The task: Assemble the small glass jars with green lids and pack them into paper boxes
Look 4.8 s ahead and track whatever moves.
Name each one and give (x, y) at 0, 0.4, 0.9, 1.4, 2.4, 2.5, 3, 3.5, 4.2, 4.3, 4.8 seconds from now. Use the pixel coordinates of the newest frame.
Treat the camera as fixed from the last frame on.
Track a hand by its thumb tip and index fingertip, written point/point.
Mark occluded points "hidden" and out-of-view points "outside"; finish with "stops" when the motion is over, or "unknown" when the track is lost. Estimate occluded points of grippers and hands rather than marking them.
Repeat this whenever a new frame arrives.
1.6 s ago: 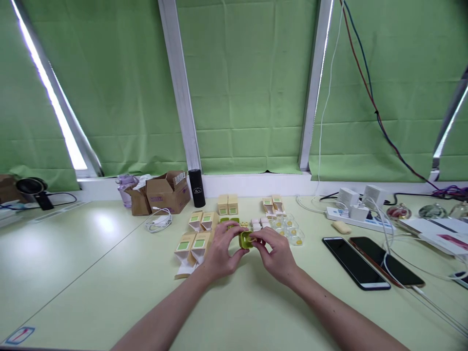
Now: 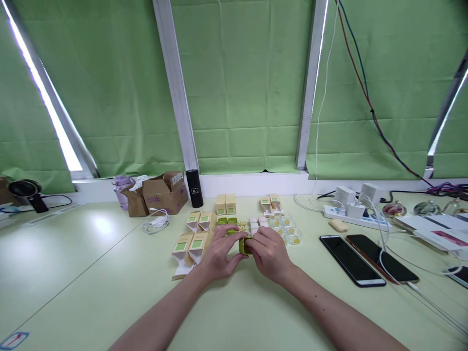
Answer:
green square lid: (244, 246) (242, 241) (246, 235) (247, 237) (245, 240) (245, 240) (245, 240) (246, 238) (250, 233) stops
left hand: (244, 252)/(248, 234) (241, 247)/(245, 231) (241, 243)/(242, 225) (241, 238)/(241, 244) (241, 238)/(241, 245) (241, 238)/(241, 245) (238, 240)/(239, 246) (238, 239)/(238, 244) (231, 230)/(231, 236) (233, 233)/(234, 232) (242, 244)/(243, 224)
right hand: (251, 242)/(246, 249) (255, 245)/(244, 238) (254, 244)/(246, 225) (254, 245)/(246, 229) (253, 247)/(244, 232) (253, 247)/(244, 232) (252, 247)/(243, 232) (253, 246)/(245, 231) (255, 242)/(250, 225) (256, 241)/(249, 224) (253, 242)/(248, 230)

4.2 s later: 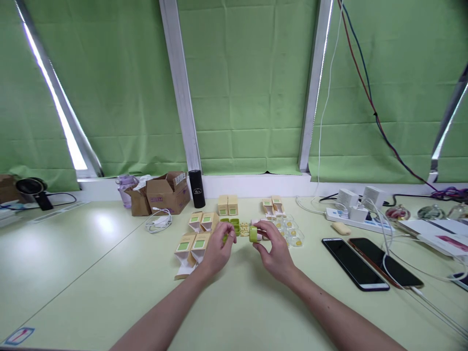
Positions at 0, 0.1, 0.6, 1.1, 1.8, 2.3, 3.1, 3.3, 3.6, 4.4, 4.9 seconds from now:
left hand: (234, 231)/(234, 237) (236, 234)/(237, 233) (245, 244)/(246, 224) (245, 244)/(248, 228) (246, 244)/(248, 229) (245, 244)/(248, 230) (245, 243)/(247, 229) (245, 244)/(247, 229) (245, 243)/(248, 228) (240, 240)/(246, 223) (247, 244)/(255, 229)
right hand: (258, 242)/(253, 226) (258, 242)/(252, 225) (256, 243)/(251, 230) (256, 244)/(248, 239) (256, 243)/(246, 239) (257, 243)/(246, 238) (256, 243)/(246, 241) (256, 243)/(246, 240) (256, 243)/(244, 241) (260, 228)/(257, 234) (257, 229)/(254, 241)

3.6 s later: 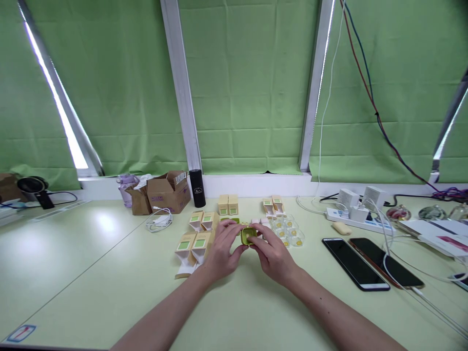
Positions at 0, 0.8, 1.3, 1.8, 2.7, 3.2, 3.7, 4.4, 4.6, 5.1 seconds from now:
green square lid: (248, 236) (254, 228) (250, 239) (239, 216) (247, 233) (242, 228) (242, 228) (243, 229) (244, 230) (246, 232)
white plastic insert: hidden hidden hidden (268, 234) (266, 228) (264, 224) (259, 228) (261, 230) (259, 230) (256, 233)
left hand: (245, 243)/(248, 228) (240, 240)/(246, 223) (247, 243)/(255, 229) (244, 224)/(239, 209) (253, 245)/(244, 226) (248, 237)/(239, 222) (248, 237)/(240, 221) (248, 238)/(242, 222) (248, 239)/(243, 222) (247, 242)/(249, 225)
right hand: (256, 243)/(245, 241) (261, 227)/(257, 234) (257, 228)/(255, 241) (275, 216)/(272, 224) (273, 235)/(267, 232) (266, 222)/(264, 222) (264, 228)/(262, 224) (256, 233)/(258, 227) (257, 232)/(256, 227) (253, 233)/(253, 233)

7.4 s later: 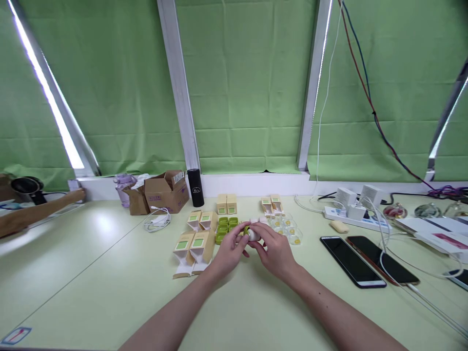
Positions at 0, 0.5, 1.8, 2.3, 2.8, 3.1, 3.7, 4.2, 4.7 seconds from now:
green square lid: (246, 231) (245, 233) (245, 234) (246, 232) (248, 229) (251, 229) (249, 232) (246, 227) (238, 222)
white plastic insert: (252, 235) (249, 237) (248, 235) (249, 234) (254, 225) (257, 228) (253, 230) (251, 232) (242, 227)
left hand: (251, 235)/(252, 223) (250, 235)/(252, 225) (254, 235)/(252, 222) (252, 234)/(252, 222) (241, 228)/(241, 221) (244, 238)/(246, 220) (249, 240)/(249, 225) (247, 227)/(247, 229) (235, 220)/(241, 228)
right hand: (254, 238)/(248, 228) (251, 240)/(244, 229) (253, 239)/(245, 229) (253, 241)/(247, 225) (251, 232)/(253, 224) (257, 225)/(253, 225) (260, 223)/(256, 236) (257, 225)/(254, 235) (287, 235)/(280, 233)

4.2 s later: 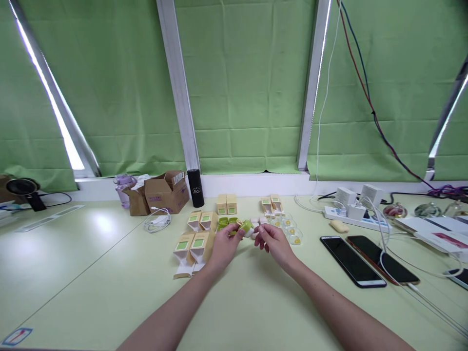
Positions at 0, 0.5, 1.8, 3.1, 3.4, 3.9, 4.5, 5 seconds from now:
green square lid: (246, 227) (238, 222) (234, 220) (238, 224) (242, 225) (244, 226) stops
white plastic insert: (251, 232) (242, 227) (238, 224) (243, 228) (246, 229) (248, 231) hidden hidden
small clear glass jar: hidden (279, 230) (257, 231) (253, 233) stops
left hand: (247, 227)/(247, 229) (236, 220)/(242, 228) (232, 219)/(238, 223) (238, 222)/(241, 229) (240, 224)/(243, 228) (243, 226)/(244, 231) (247, 227)/(246, 230) (248, 228)/(246, 230)
right hand: (257, 225)/(254, 235) (287, 235)/(280, 233) (266, 229)/(255, 223) (248, 241)/(254, 222) stops

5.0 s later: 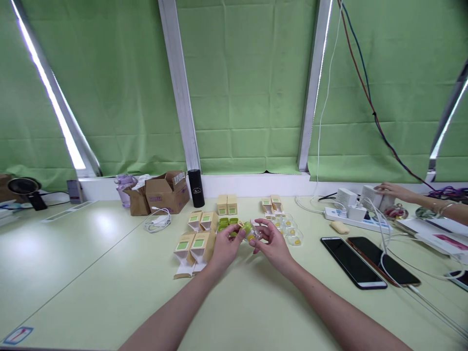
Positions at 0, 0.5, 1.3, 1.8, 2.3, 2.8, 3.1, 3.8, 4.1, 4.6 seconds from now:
green square lid: (247, 228) (248, 230) (249, 232) (252, 228) (252, 227) (255, 227) (253, 229) (250, 233) (247, 234) (254, 249)
small yellow ring piece: (241, 224) (243, 224) (245, 226) (250, 222) (251, 222) hidden hidden hidden hidden hidden
small clear glass jar: (253, 234) (253, 235) (252, 236) (253, 234) (252, 233) (258, 230) (258, 229) (254, 232) (253, 232) (254, 252)
left hand: (248, 229)/(247, 230) (249, 230)/(248, 231) (248, 230)/(247, 226) (253, 242)/(247, 225) (250, 240)/(247, 224) (249, 238)/(246, 223) (248, 235)/(245, 223) (254, 240)/(248, 225) (250, 240)/(247, 226) (260, 260)/(261, 242)
right hand: (248, 241)/(254, 222) (250, 240)/(253, 223) (250, 239)/(252, 224) (255, 233)/(255, 223) (256, 232)/(255, 224) (262, 227)/(258, 223) (263, 228)/(259, 221) (255, 237)/(259, 219) (265, 225)/(261, 220) (269, 216)/(263, 214)

